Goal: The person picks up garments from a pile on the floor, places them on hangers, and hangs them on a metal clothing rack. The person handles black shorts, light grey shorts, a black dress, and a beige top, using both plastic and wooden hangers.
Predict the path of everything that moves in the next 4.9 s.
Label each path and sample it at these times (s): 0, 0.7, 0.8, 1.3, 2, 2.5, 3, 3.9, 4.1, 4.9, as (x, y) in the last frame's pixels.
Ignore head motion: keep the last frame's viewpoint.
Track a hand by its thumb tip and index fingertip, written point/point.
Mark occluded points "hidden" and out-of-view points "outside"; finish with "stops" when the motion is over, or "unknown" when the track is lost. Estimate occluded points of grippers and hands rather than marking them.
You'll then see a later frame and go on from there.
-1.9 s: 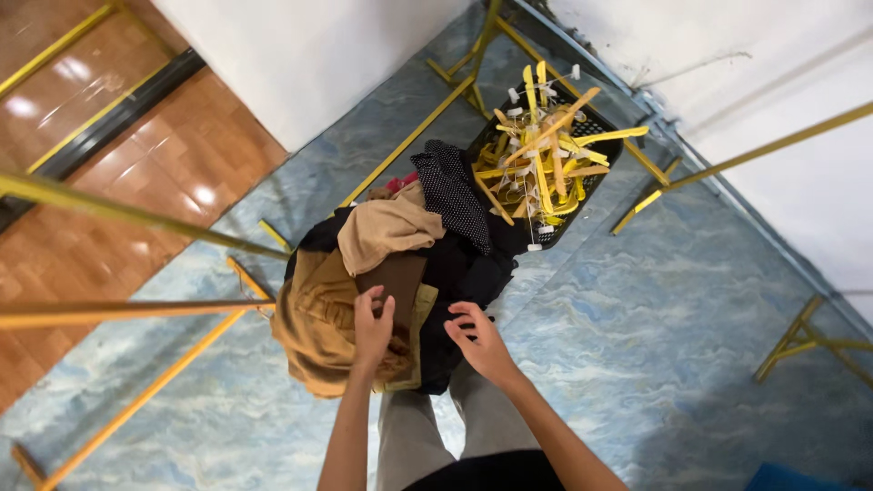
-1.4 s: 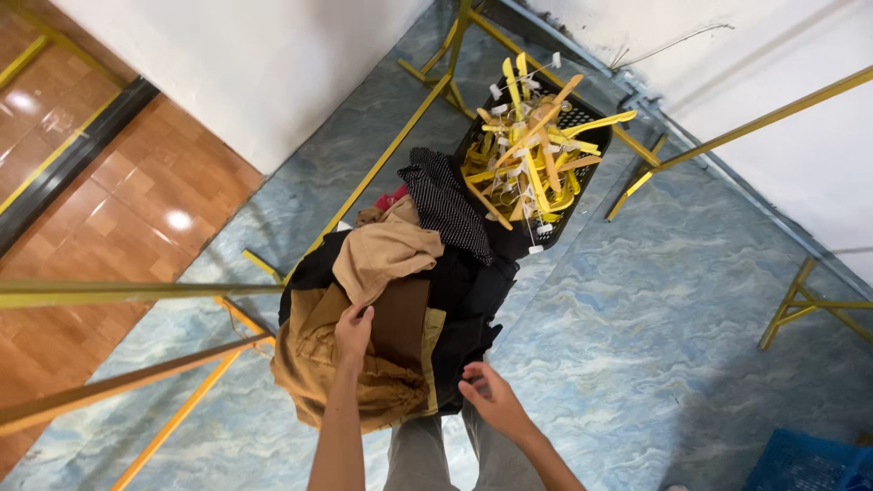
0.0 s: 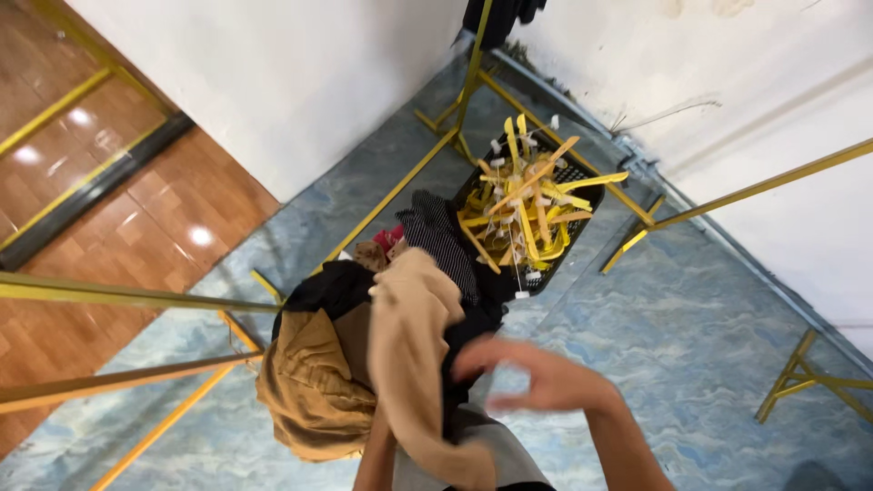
beige shorts: (413, 348) (496, 325) (509, 299) (597, 244) (605, 265) (609, 214) (604, 190) (555, 211) (545, 198) (553, 184)
left hand: (431, 340)/(421, 324) (522, 307)/(511, 290) (537, 314)/(528, 280) (624, 278)/(623, 231) (603, 284)/(599, 265) (614, 254)/(596, 236) (533, 237)/(537, 222) (546, 211)/(547, 203) (548, 197)/(549, 189) (542, 226)/(544, 216)
right hand: (490, 409)/(465, 373) (513, 335)/(531, 289) (530, 316)/(539, 280) (624, 252)/(616, 235) (612, 297)/(606, 253) (632, 227)/(612, 217) (677, 193)/(661, 187) (585, 224)/(580, 219) (563, 194)/(559, 192) (571, 177)/(574, 176)

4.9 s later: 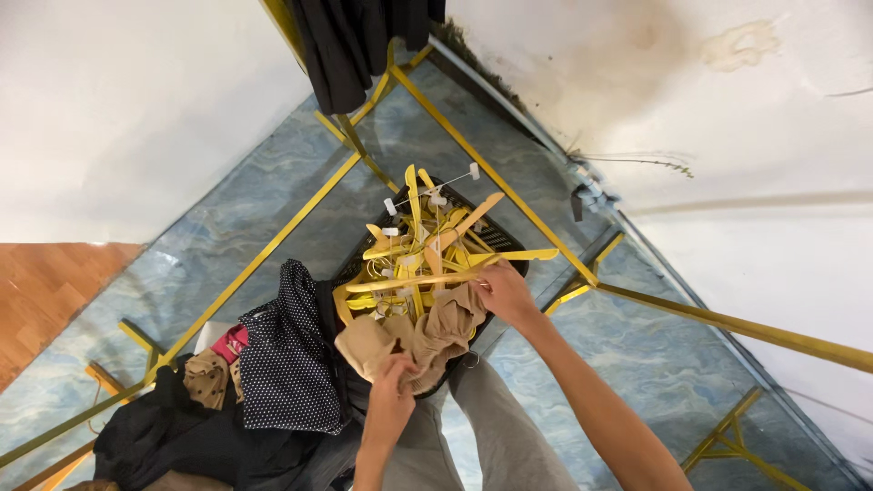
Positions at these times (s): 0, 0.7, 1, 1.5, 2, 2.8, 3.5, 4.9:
beige shorts: (416, 341) (392, 374) (405, 356) (532, 401) (467, 421) (448, 330) (470, 340) outside
wooden hanger: (426, 280) (530, 374) (585, 396) (692, 373) (629, 344) (600, 201) (485, 230) (555, 368)
left hand: (407, 383)/(411, 368) (376, 331)/(372, 318) (431, 339)/(433, 314) (548, 361)/(551, 317) (567, 370)/(525, 329) (504, 323)/(455, 282) (400, 344)/(358, 325) outside/(424, 428)
right hand: (473, 285)/(479, 281) (678, 405)/(691, 421) (762, 453)/(788, 472) outside (773, 350)/(800, 350) (527, 285)/(527, 287) (646, 231)/(643, 199) (666, 439)/(674, 399)

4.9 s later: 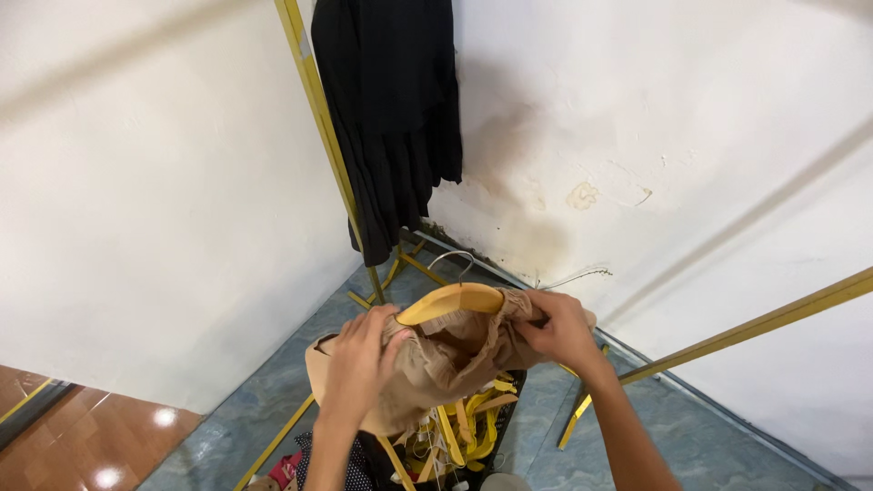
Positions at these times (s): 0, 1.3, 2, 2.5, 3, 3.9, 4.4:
beige shorts: (436, 366) (463, 252) (500, 283) (483, 263) (464, 241) (402, 61) (393, 47)
wooden hanger: (457, 297) (454, 228) (510, 221) (490, 174) (454, 139) outside outside
left hand: (412, 332)/(392, 310) (501, 300)/(476, 280) (494, 290)/(491, 285) (429, 282)/(403, 287) (397, 238)/(373, 251) (349, 22)/(323, 45) (348, 13)/(327, 26)
right hand: (519, 322)/(515, 301) (471, 322)/(479, 264) (541, 193)/(545, 166) (549, 190)/(560, 168) (547, 162)/(559, 131) (487, 87)/(497, 80) (463, 116)/(466, 112)

